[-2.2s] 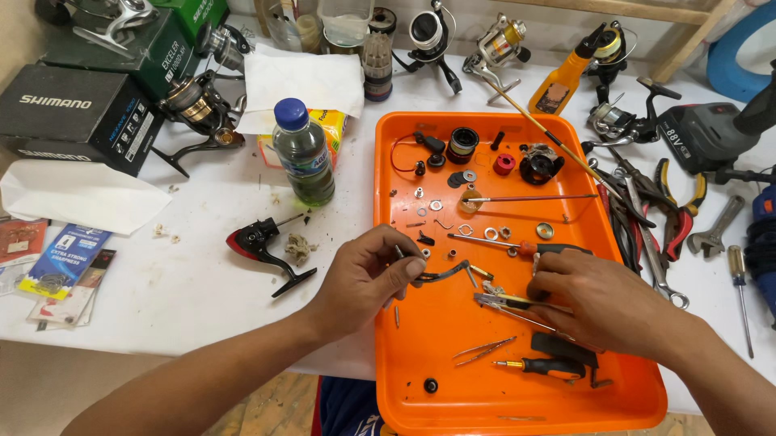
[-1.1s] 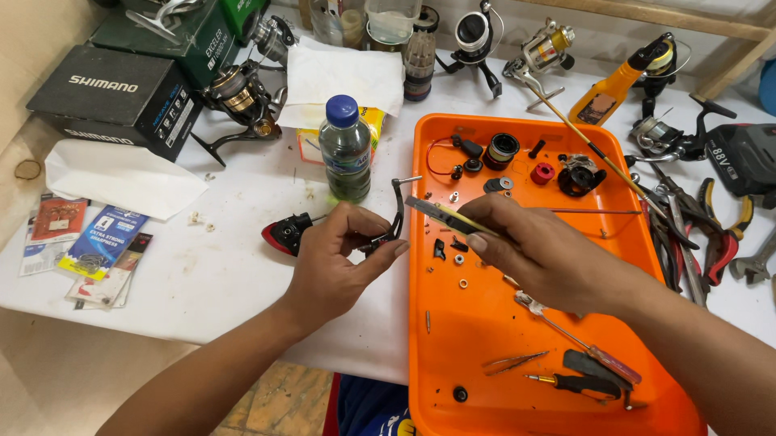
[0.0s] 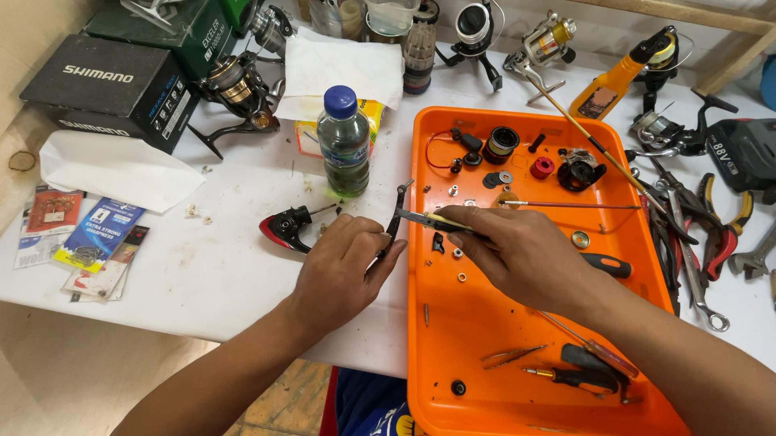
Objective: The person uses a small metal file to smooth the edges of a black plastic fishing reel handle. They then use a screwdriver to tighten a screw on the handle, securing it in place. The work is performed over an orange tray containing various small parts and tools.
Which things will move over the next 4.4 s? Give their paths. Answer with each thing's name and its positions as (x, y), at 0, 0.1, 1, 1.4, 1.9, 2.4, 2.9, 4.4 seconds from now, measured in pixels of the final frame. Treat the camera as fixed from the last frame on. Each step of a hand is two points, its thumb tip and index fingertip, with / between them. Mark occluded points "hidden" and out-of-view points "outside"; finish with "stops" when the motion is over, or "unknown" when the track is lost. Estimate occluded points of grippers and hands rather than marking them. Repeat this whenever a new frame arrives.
yellow-handled metal blade tool: (445, 224) (446, 224) (437, 230) (440, 219) (437, 231) (436, 233) (435, 230) (431, 239)
right hand: (456, 237)/(435, 215) (456, 236)/(435, 215) (446, 238)/(429, 230) (445, 229)/(424, 210) (443, 238)/(424, 226) (441, 239)/(423, 228) (441, 237)/(424, 225) (438, 247)/(421, 241)

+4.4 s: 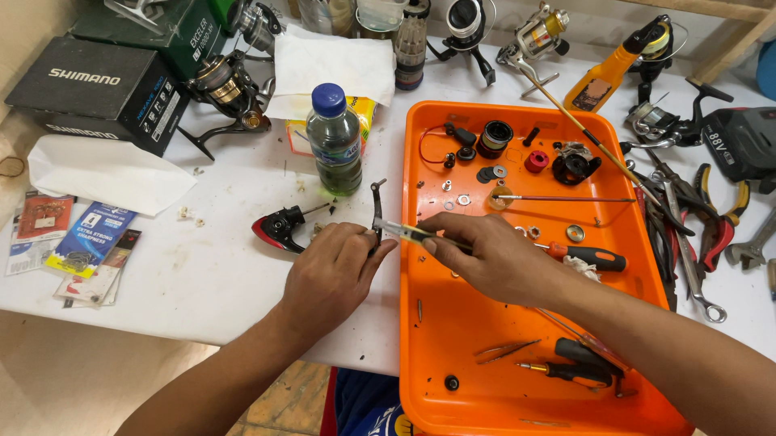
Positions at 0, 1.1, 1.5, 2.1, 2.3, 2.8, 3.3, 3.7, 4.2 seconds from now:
yellow-handled metal blade tool: (424, 236) (427, 225) (424, 236) (430, 221) (430, 216) (426, 227) (428, 214) (429, 219) (424, 236)
right hand: (432, 244)/(415, 239) (434, 233)/(415, 219) (431, 244)/(413, 233) (437, 232)/(418, 216) (435, 225)/(418, 206) (433, 236)/(414, 220) (435, 223)/(421, 205) (437, 227)/(416, 211) (433, 244)/(414, 235)

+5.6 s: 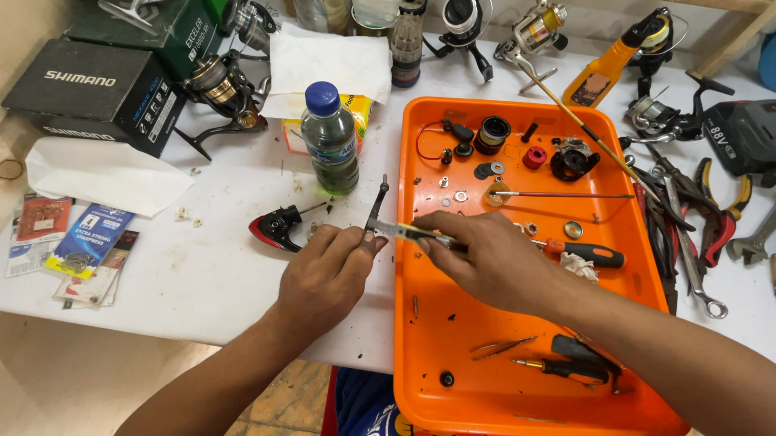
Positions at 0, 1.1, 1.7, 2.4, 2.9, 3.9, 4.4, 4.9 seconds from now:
yellow-handled metal blade tool: (420, 234) (428, 227) (421, 235) (426, 220) (422, 234) (428, 224) (427, 227) (430, 215)
left hand: (382, 236)/(370, 247) (374, 239)/(353, 227) stops
right hand: (429, 243)/(412, 233) (427, 232)/(418, 226) (425, 239)/(415, 239) (425, 230)/(419, 222) (422, 239)/(414, 234) (428, 231)/(419, 224) (428, 235)/(419, 228) (432, 221)/(422, 207)

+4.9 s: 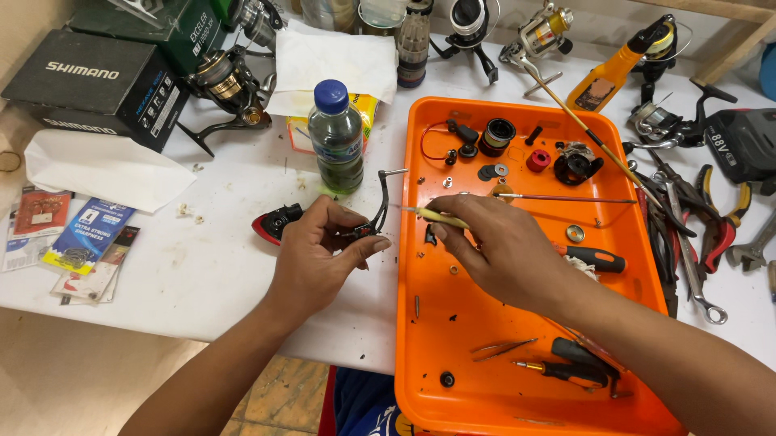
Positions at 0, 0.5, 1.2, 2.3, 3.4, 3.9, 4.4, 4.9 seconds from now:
yellow-handled metal blade tool: (436, 217) (422, 225) (421, 229) (420, 234) (421, 238) (414, 245) (412, 247) (429, 223)
left hand: (380, 245)/(356, 231) (375, 237)/(353, 228) (377, 238)/(359, 226) (374, 237)/(357, 228) (386, 235)/(370, 220) (381, 232)/(364, 222) (378, 228)/(361, 225) (381, 231)/(358, 210)
right hand: (438, 223)/(428, 208) (430, 232)/(420, 212) (425, 235)/(415, 216) (422, 243)/(412, 223) (421, 248)/(412, 232) (412, 253)/(404, 241) (407, 256)/(401, 245) (425, 230)/(424, 219)

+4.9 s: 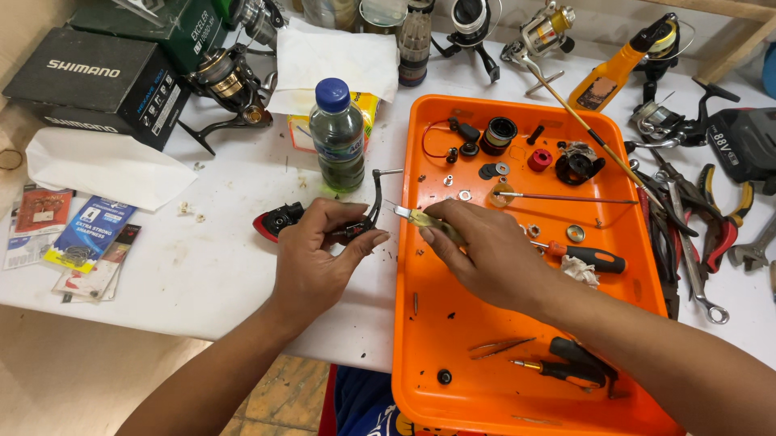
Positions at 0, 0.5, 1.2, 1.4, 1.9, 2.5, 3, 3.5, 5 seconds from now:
black fishing reel handle: (369, 222) (383, 232) (385, 230) (386, 234) (386, 231) (387, 235) (371, 226) (376, 217) (375, 209)
yellow-handled metal blade tool: (430, 222) (430, 242) (430, 235) (444, 214) (438, 226) (447, 241) (435, 230) (420, 213) (420, 223)
left hand: (382, 229)/(359, 209) (394, 245)/(377, 233) (394, 243)/(380, 235) (392, 248)/(381, 241) (387, 249)/(376, 226) (375, 239)/(373, 211) (363, 211)/(368, 184) (378, 194)/(392, 169) (369, 189)/(373, 162)
right hand: (426, 229)/(425, 218) (426, 248)/(422, 236) (434, 238)/(432, 225) (450, 220)/(452, 211) (444, 230)/(438, 217) (430, 250)/(429, 240) (427, 244)/(435, 242) (413, 216)/(432, 223) (412, 219)/(422, 233)

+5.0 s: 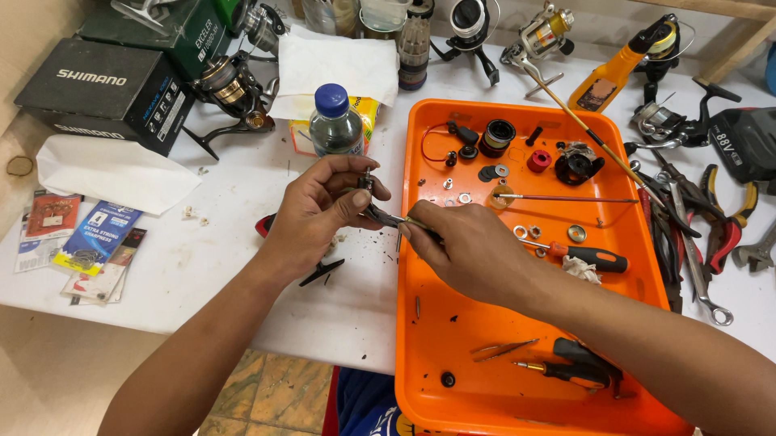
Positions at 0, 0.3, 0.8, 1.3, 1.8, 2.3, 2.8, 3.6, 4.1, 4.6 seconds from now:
left hand: (369, 193)/(372, 167) (367, 193)/(370, 165) (372, 197)/(373, 168) (375, 202)/(371, 171) (378, 206)/(376, 175) (376, 204)/(374, 172) (371, 203)/(368, 170) (370, 202)/(363, 167) (378, 212)/(361, 177) (375, 214)/(358, 178)

